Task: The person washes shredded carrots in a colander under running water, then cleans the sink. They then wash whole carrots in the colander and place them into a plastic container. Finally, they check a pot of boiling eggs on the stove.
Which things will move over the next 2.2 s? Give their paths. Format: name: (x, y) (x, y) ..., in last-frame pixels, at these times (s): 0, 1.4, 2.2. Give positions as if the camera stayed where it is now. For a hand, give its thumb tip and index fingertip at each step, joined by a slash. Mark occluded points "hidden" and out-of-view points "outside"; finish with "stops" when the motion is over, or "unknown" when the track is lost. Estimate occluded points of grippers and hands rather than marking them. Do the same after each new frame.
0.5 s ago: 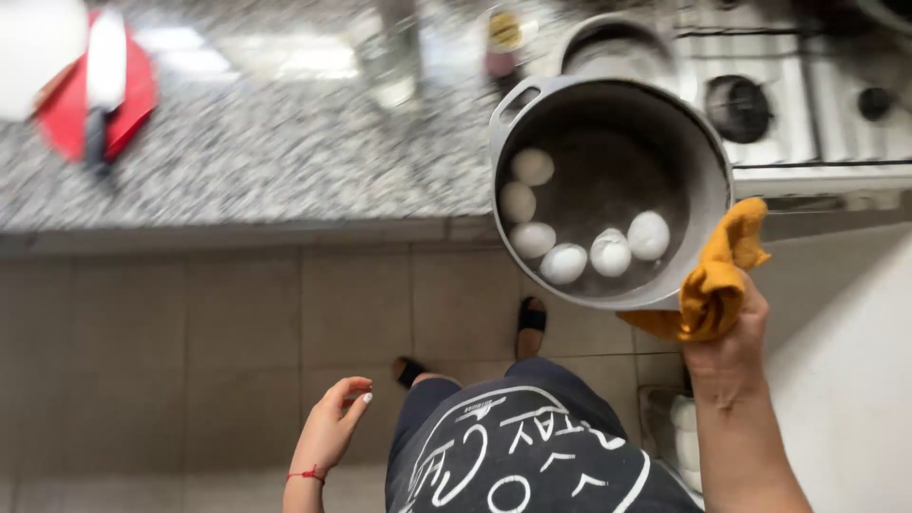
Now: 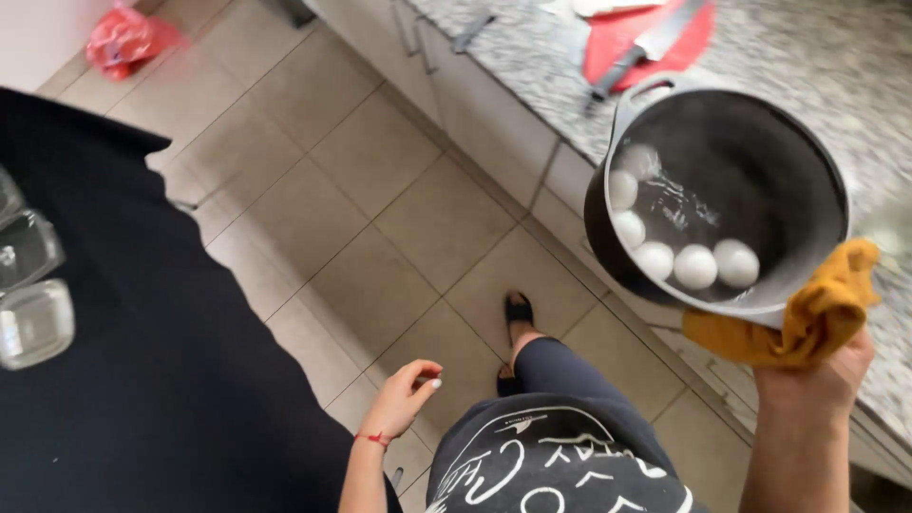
gray metal pot of eggs: (720, 200) outside outside
mustard-yellow cloth: (809, 313) outside outside
left hand: (437, 377)/(442, 369) outside outside
right hand: (833, 293)/(822, 288) outside outside

